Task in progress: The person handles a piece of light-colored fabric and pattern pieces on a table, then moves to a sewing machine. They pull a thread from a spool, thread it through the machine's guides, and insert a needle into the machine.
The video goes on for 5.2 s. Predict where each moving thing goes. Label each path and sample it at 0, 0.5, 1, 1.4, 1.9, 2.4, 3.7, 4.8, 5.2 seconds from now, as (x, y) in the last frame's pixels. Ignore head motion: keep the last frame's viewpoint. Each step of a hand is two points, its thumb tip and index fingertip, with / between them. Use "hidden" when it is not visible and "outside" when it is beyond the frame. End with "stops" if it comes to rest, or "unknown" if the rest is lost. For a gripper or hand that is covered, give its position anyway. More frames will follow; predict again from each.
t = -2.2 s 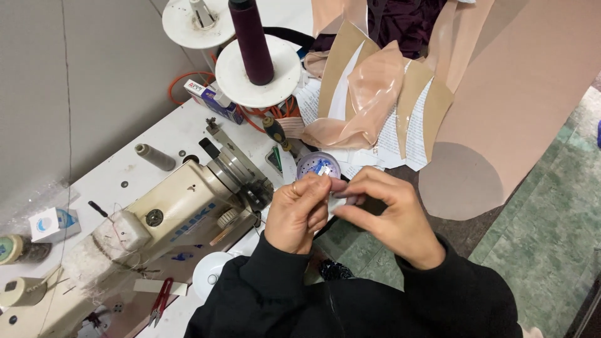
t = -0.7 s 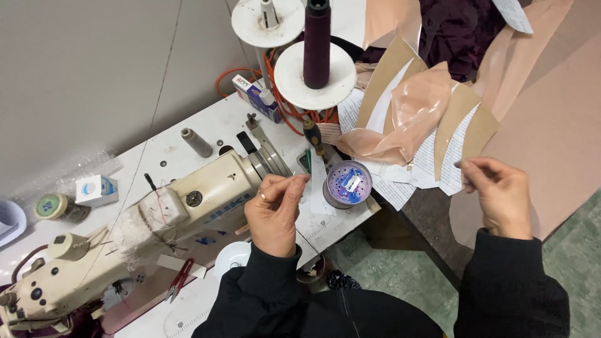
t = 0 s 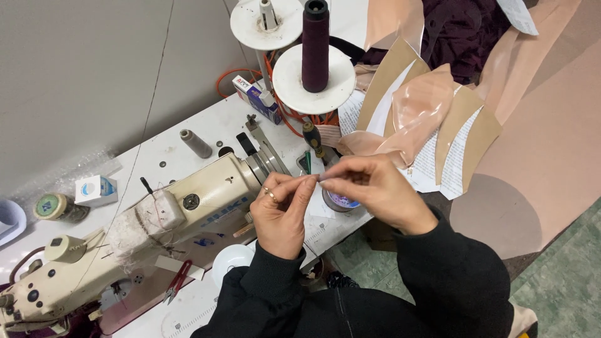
thin pale sewing thread: (318, 177) (341, 154) (358, 154) (310, 173) (325, 180) (327, 175) (332, 168) (345, 163) (345, 162)
left hand: (313, 179)/(312, 173) (283, 172)/(281, 167) (279, 175)/(276, 169) (303, 179)/(302, 174) (320, 183)/(319, 176) (312, 179)/(311, 173) (300, 174)/(294, 165) (289, 178)/(285, 174) (287, 178)/(283, 172)
right hand: (323, 187)/(318, 174) (392, 139)/(395, 137) (434, 136)/(436, 139) (361, 167)/(355, 146) (327, 188)/(323, 187) (339, 178)/(336, 178) (361, 165)/(360, 163) (401, 155)/(401, 152) (401, 153)/(406, 147)

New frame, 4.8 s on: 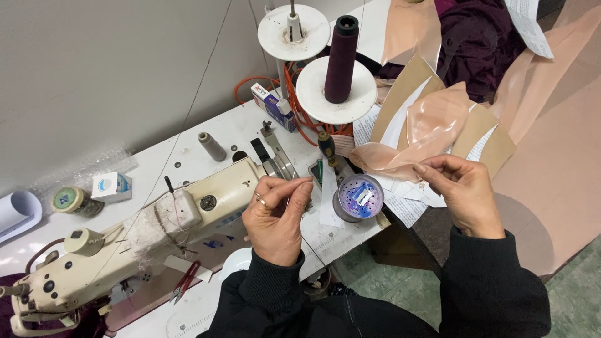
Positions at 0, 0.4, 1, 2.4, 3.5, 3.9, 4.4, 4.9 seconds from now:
thin pale sewing thread: (362, 174) (363, 173) (333, 192) (370, 206) stops
left hand: (310, 186)/(306, 181) (308, 185)/(304, 179) (329, 195)/(329, 189) (367, 221)/(365, 212) stops
right hand: (417, 169)/(418, 166) (418, 167)/(422, 162) (337, 202)/(328, 181) (377, 193)/(371, 194) (371, 193)/(367, 195) stops

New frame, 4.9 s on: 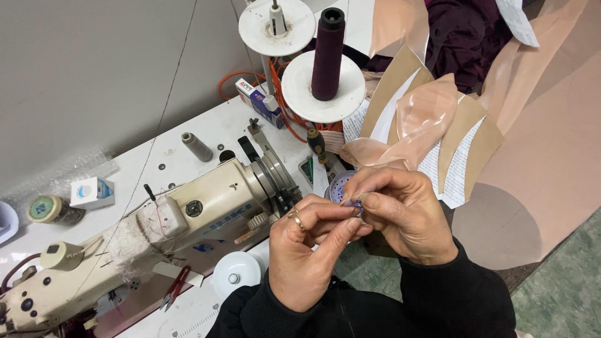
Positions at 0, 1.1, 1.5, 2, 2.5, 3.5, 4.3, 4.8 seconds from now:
right hand: (364, 197)/(357, 200) (369, 195)/(362, 200) (371, 196)/(364, 201) (372, 197)/(365, 201) (375, 196)/(367, 200) (377, 205)/(369, 208) (377, 204)/(371, 207) (373, 198)/(369, 204)

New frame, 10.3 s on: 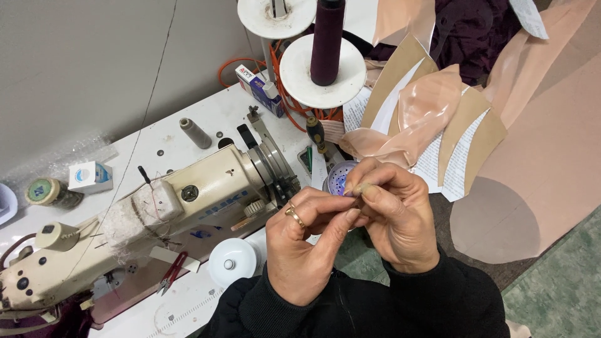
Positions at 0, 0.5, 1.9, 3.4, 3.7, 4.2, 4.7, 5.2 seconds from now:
thin pale sewing thread: (359, 201) (361, 202) (358, 202) (338, 194) (332, 195) (331, 190) (329, 193) (336, 183)
hand sewing needle: hidden hidden hidden (346, 194) (346, 194) (346, 190) (368, 166) (392, 139)
left hand: (355, 210)/(355, 203) (358, 212)/(358, 205) (355, 213)/(353, 205) (338, 198)/(335, 191) (336, 200)/(328, 180) (325, 185)/(327, 193) (327, 184)/(329, 192) (339, 179)/(346, 181)
right hand: (367, 190)/(362, 195) (369, 191)/(363, 194) (365, 191)/(356, 194) (338, 199)/(339, 198) (336, 198)/(339, 197) (343, 196)/(338, 189) (355, 205)/(330, 202) (345, 186)/(339, 180)

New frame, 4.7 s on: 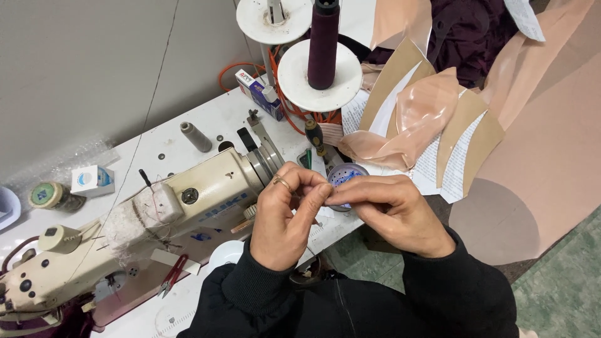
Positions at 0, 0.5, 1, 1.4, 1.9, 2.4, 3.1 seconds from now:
thin pale sewing thread: (328, 193) (335, 183) (350, 141) (340, 147) (306, 150) (254, 166) (110, 272)
hand sewing needle: (365, 167) (388, 140) (414, 110) (432, 92) (460, 46) (417, 47) hidden
left hand: (325, 184)/(328, 192) (338, 180)/(345, 182) (315, 172)/(315, 180) (275, 181)/(276, 190) (216, 206)/(219, 216) (144, 247)/(150, 258) outside
right hand: (353, 204)/(329, 202) (343, 186)/(337, 181) (417, 114)/(409, 108) (453, 81)/(444, 79) (452, 52)/(444, 50) (416, 46)/(410, 44) (319, 73)/(308, 72)

